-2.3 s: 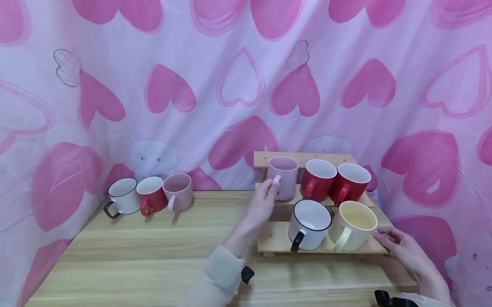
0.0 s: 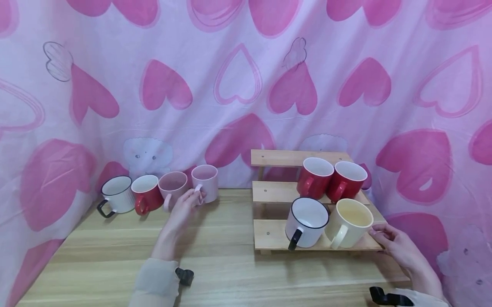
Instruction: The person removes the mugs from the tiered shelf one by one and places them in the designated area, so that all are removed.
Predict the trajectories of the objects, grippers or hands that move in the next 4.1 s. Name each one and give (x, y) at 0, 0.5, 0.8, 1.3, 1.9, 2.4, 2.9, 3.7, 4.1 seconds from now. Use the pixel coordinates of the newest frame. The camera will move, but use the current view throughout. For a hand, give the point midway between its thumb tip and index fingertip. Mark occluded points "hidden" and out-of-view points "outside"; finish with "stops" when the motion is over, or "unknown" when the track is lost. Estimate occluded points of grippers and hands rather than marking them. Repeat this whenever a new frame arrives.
left hand: (200, 195) (200, 193) (200, 196) (200, 200) (197, 203) (198, 204) (200, 206) (193, 202) (195, 200)

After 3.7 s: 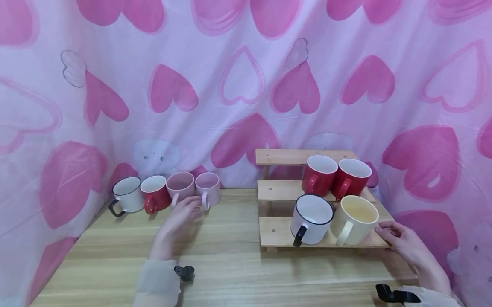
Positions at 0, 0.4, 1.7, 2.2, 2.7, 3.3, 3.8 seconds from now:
red mug with white inside: (320, 175) (320, 175) (320, 175) (320, 176) (320, 176) (317, 174) (292, 159)
left hand: (200, 201) (201, 199) (306, 181) (315, 182) (319, 183) (315, 177) (291, 168)

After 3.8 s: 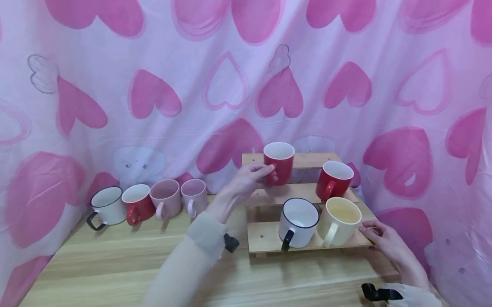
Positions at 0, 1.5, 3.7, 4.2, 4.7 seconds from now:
red mug with white inside: (278, 163) (129, 231) (79, 245) (80, 244) hidden
left hand: (277, 172) (108, 256) (51, 266) (53, 266) unknown

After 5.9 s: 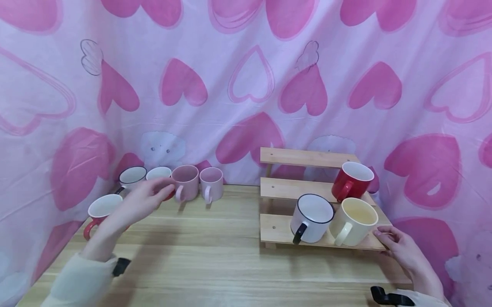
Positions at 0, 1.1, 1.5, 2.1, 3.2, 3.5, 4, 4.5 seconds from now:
red mug with white inside: (353, 181) (353, 181) (353, 181) (356, 180) (325, 151) (295, 152) (262, 173) (220, 192)
left hand: (175, 186) (313, 177) (351, 189) (354, 192) (315, 162) (287, 164) (251, 191) (207, 210)

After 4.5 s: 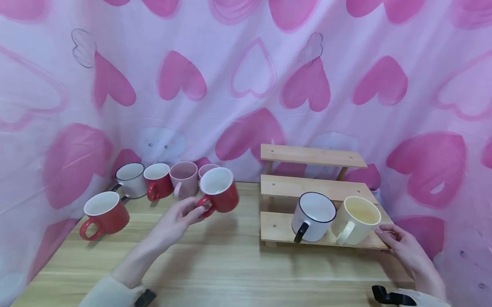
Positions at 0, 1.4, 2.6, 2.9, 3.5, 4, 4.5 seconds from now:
red mug with white inside: (220, 189) (141, 208) (139, 211) stops
left hand: (207, 208) (130, 226) (128, 230) (126, 229) (118, 226) (171, 215) (242, 223)

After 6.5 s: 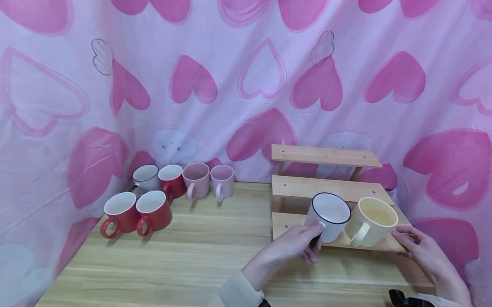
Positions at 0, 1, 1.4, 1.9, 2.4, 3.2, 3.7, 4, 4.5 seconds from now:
white mug with black rim and handle: (328, 217) (315, 214) (274, 202) (237, 204) (202, 206) (184, 211) (181, 213) stops
left hand: (325, 240) (298, 230) (260, 220) (225, 223) (195, 223) (173, 230) stops

